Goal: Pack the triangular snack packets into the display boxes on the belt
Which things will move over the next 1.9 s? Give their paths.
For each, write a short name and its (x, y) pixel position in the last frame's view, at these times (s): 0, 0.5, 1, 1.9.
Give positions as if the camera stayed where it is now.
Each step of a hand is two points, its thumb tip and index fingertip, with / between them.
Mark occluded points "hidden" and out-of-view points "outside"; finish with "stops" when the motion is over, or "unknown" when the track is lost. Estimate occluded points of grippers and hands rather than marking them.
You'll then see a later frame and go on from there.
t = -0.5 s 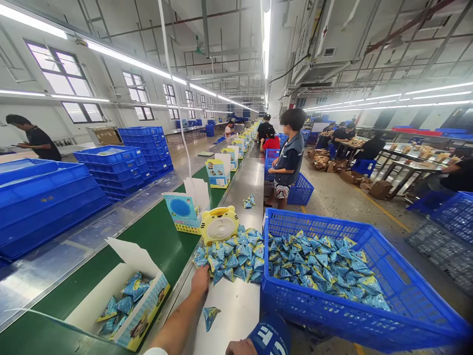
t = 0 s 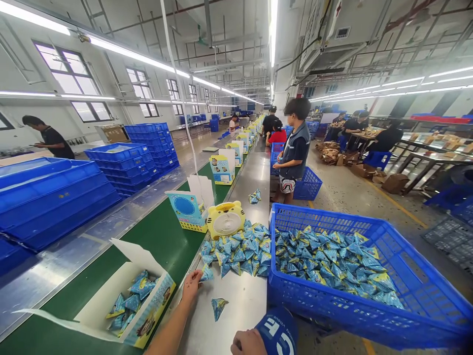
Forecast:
blue triangular snack packet: (219, 307) (219, 307) (223, 316) (226, 332)
blue triangular snack packet: (206, 274) (218, 294) hidden hidden
left hand: (207, 272)/(205, 277) (221, 292)/(223, 291) (225, 326)/(229, 304) (225, 319)/(227, 320)

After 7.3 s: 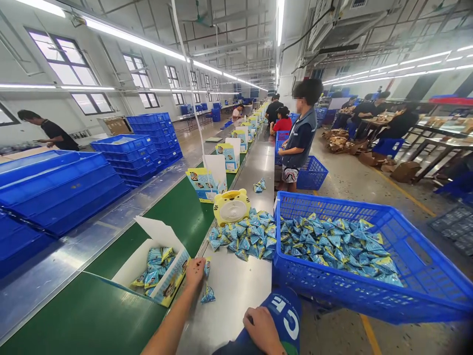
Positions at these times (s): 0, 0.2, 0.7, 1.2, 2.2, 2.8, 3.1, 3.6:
blue triangular snack packet: (208, 295) (208, 295) (209, 294) (211, 296) (217, 299) (217, 298) (217, 298) (223, 303)
blue triangular snack packet: (207, 267) (200, 283) (202, 292) hidden hidden hidden hidden hidden
left hand: (203, 262)/(204, 265) (199, 278)/(199, 284) (208, 291)/(201, 288) (207, 292)/(207, 294) (213, 295)/(214, 296) (213, 295)/(214, 296) (212, 295)/(214, 297) (217, 296)/(220, 296)

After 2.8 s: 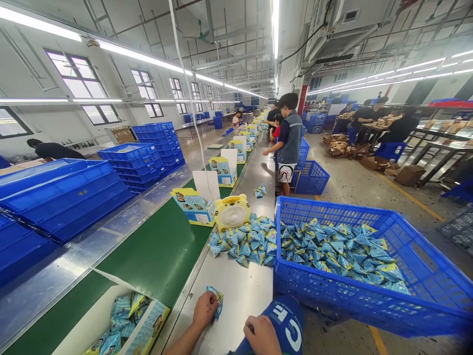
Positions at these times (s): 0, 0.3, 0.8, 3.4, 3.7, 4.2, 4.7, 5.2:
blue triangular snack packet: hidden hidden hidden (229, 268) (229, 268) (229, 268) (230, 267) (237, 281)
left hand: (214, 302)/(215, 304) (213, 302)/(215, 304) (218, 304)/(221, 304) (215, 281)/(216, 285) (213, 279)/(212, 273) (211, 271)/(210, 264) (223, 273)/(225, 262) (233, 286)/(237, 276)

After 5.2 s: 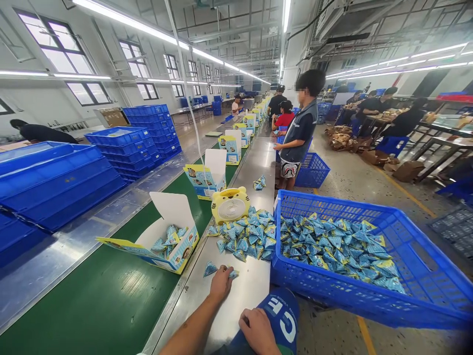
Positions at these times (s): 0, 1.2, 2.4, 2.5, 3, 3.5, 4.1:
blue triangular snack packet: (233, 274) (213, 278) (216, 279) stops
left hand: (229, 279)/(233, 269) (207, 276)/(208, 265) (210, 273)/(213, 273) stops

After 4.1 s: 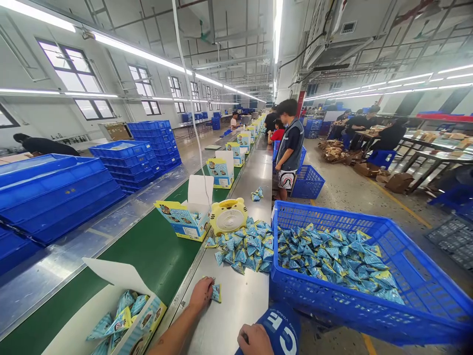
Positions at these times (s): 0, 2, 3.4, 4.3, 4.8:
blue triangular snack packet: hidden hidden (215, 263) (208, 280) (214, 282)
left hand: (209, 287)/(214, 288) (223, 263)/(224, 254) (214, 258)/(216, 262) (212, 281)/(210, 272) (218, 280)/(217, 277)

